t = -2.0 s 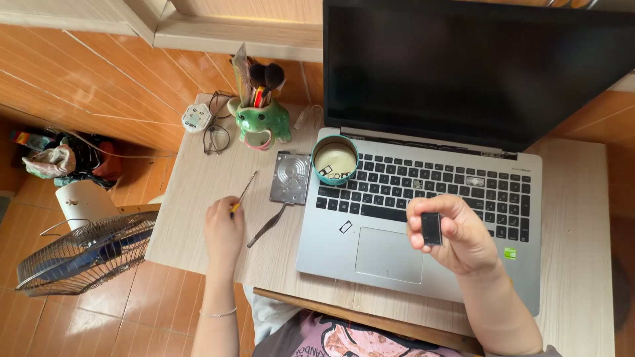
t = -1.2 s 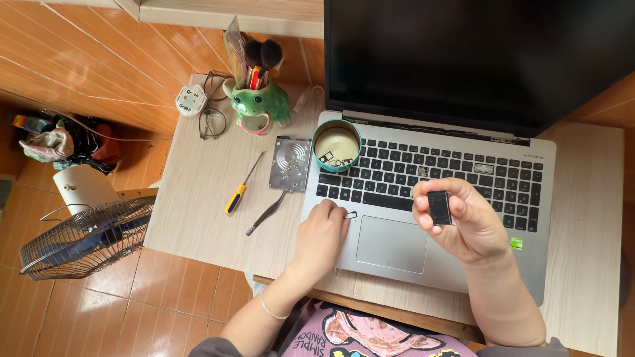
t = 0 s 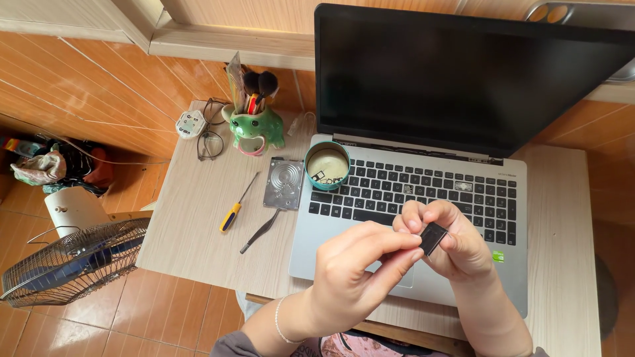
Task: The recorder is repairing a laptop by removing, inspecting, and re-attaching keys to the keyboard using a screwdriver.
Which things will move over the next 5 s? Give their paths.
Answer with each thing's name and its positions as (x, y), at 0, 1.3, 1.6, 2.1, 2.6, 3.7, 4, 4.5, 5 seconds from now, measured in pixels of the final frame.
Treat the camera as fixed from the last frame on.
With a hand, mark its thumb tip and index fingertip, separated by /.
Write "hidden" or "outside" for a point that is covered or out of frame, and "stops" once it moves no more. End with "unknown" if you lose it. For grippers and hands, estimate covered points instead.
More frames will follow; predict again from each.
black plastic key retainer frame: hidden hidden hidden hidden hidden (403, 232) (412, 232) (415, 239) hidden
left hand: (417, 253)/(414, 239) (414, 252)/(401, 236) (416, 250)/(404, 234) (411, 241)/(402, 237) (415, 243)/(404, 240) (412, 247)/(401, 226) (402, 245)/(402, 233) (410, 257)/(403, 247) (410, 254)/(400, 237)
right hand: (449, 242)/(432, 221) (441, 249)/(430, 225) (441, 251)/(429, 226) (443, 246)/(435, 221) (442, 249)/(435, 223) (437, 250)/(432, 226) (442, 255)/(437, 231) (438, 256)/(437, 234) (437, 257)/(434, 236)

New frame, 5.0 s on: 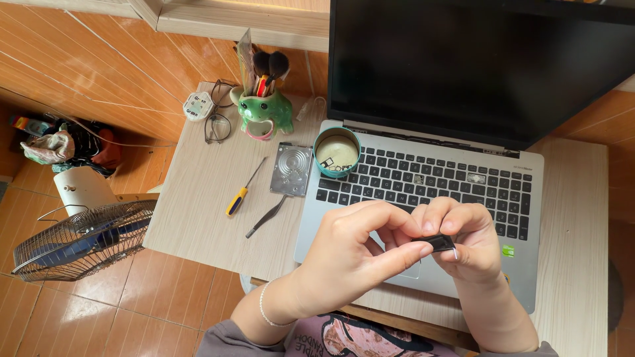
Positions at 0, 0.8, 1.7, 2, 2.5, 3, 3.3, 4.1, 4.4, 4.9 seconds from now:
black rectangular keycap: (437, 244) (433, 235) (450, 235) (449, 232) (446, 219) (433, 208) (441, 217) (439, 225) (454, 221) (466, 228)
left hand: (424, 251)/(413, 233) (423, 246)/(412, 238) (438, 250)/(437, 235) (437, 242)/(434, 236) (428, 221)/(430, 221) (426, 213)/(429, 186) (422, 220)/(448, 201) (434, 221)/(445, 210) (440, 222)/(443, 204) (439, 229)/(454, 212)
right hand: (449, 255)/(448, 233) (452, 251)/(442, 224) (466, 234)/(459, 236) (462, 233)/(459, 236) (450, 230)/(451, 192) (431, 222)/(433, 193) (426, 227)/(432, 200) (426, 238)/(434, 212) (450, 234)/(463, 209) (449, 244)/(463, 218)

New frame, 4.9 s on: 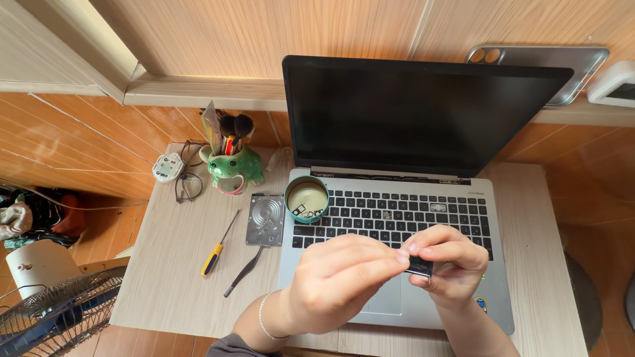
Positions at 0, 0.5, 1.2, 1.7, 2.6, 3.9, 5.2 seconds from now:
black rectangular keycap: (420, 266) (419, 268) (416, 264) (418, 259) (395, 240) (412, 237) (413, 240)
left hand: (393, 273)/(400, 259) (390, 283)/(401, 263) (385, 280)/(401, 260) (402, 266)/(405, 249) (386, 244)/(383, 233) (400, 233)/(405, 234) (398, 240)/(398, 242)
right hand: (412, 280)/(420, 253) (409, 279)/(418, 253) (408, 276)/(416, 250) (416, 270)/(419, 245) (409, 241)/(402, 241) (428, 236)/(416, 240) (421, 245)/(420, 243)

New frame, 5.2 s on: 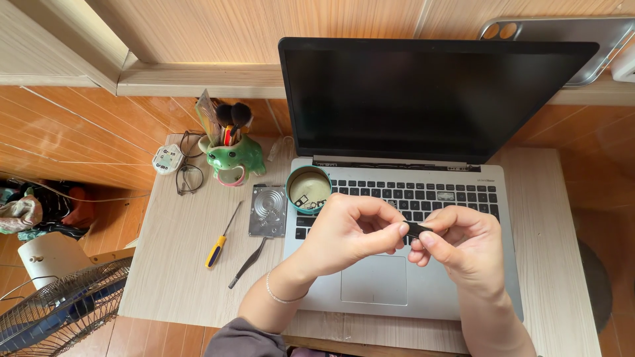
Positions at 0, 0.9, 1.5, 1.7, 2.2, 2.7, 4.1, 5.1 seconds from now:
black rectangular keycap: (418, 230) (418, 247) (421, 249) (423, 249) (425, 242) (429, 248) stops
left hand: (402, 231)/(402, 233) (406, 242)/(399, 247) (410, 240)/(408, 249) (409, 243)/(407, 250) (408, 236)/(399, 244) (408, 247)/(403, 252) (409, 247)/(416, 233) (408, 253)/(418, 239)
right hand: (426, 234)/(426, 232) (422, 248)/(422, 257) (432, 251)/(424, 260) (436, 251)/(421, 258) (445, 243)/(432, 254) (441, 267)/(441, 234) (438, 258)/(442, 233) (436, 261)/(439, 237)

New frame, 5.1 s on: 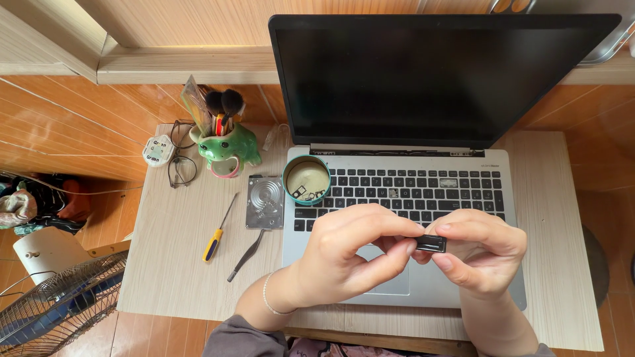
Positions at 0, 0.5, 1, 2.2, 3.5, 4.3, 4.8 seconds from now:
black rectangular keycap: (430, 243) (430, 248) (430, 255) (464, 267) (433, 277) (434, 278) (436, 288)
black plastic key retainer frame: hidden hidden hidden (412, 278) (431, 285) hidden hidden
left hand: (409, 245)/(419, 230) (409, 247)/(417, 235) (413, 254)/(414, 236) (391, 285)/(391, 265) (414, 295)/(418, 280) (423, 294)/(425, 276) (424, 298)/(428, 286)
right hand: (438, 252)/(440, 227) (440, 257)/(441, 230) (433, 265)/(439, 241) (485, 268)/(460, 247) (445, 285)/(444, 258) (440, 286)/(442, 263) (446, 298)/(442, 270)

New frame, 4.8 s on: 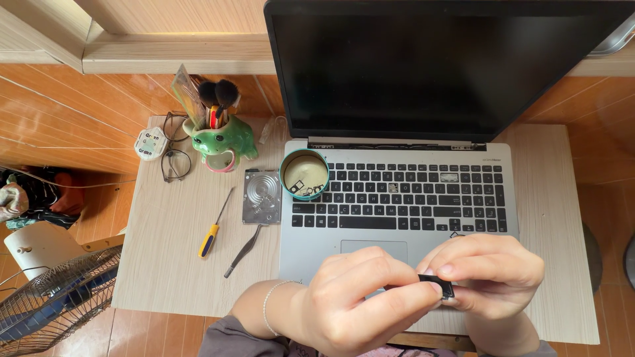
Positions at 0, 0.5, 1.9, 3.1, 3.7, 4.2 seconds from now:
black rectangular keycap: (440, 286) (436, 282) (417, 245) (434, 244) stops
left hand: (428, 297)/(433, 286) (425, 299)/(432, 285) (408, 263)/(425, 251) (418, 246)/(418, 239) (421, 248)/(416, 244) (422, 247)/(418, 246)
right hand: (449, 295)/(444, 267) (443, 297)/(435, 263) (439, 235)/(416, 228) (440, 245)/(437, 250) (439, 252)/(434, 264) (440, 254)/(432, 265)

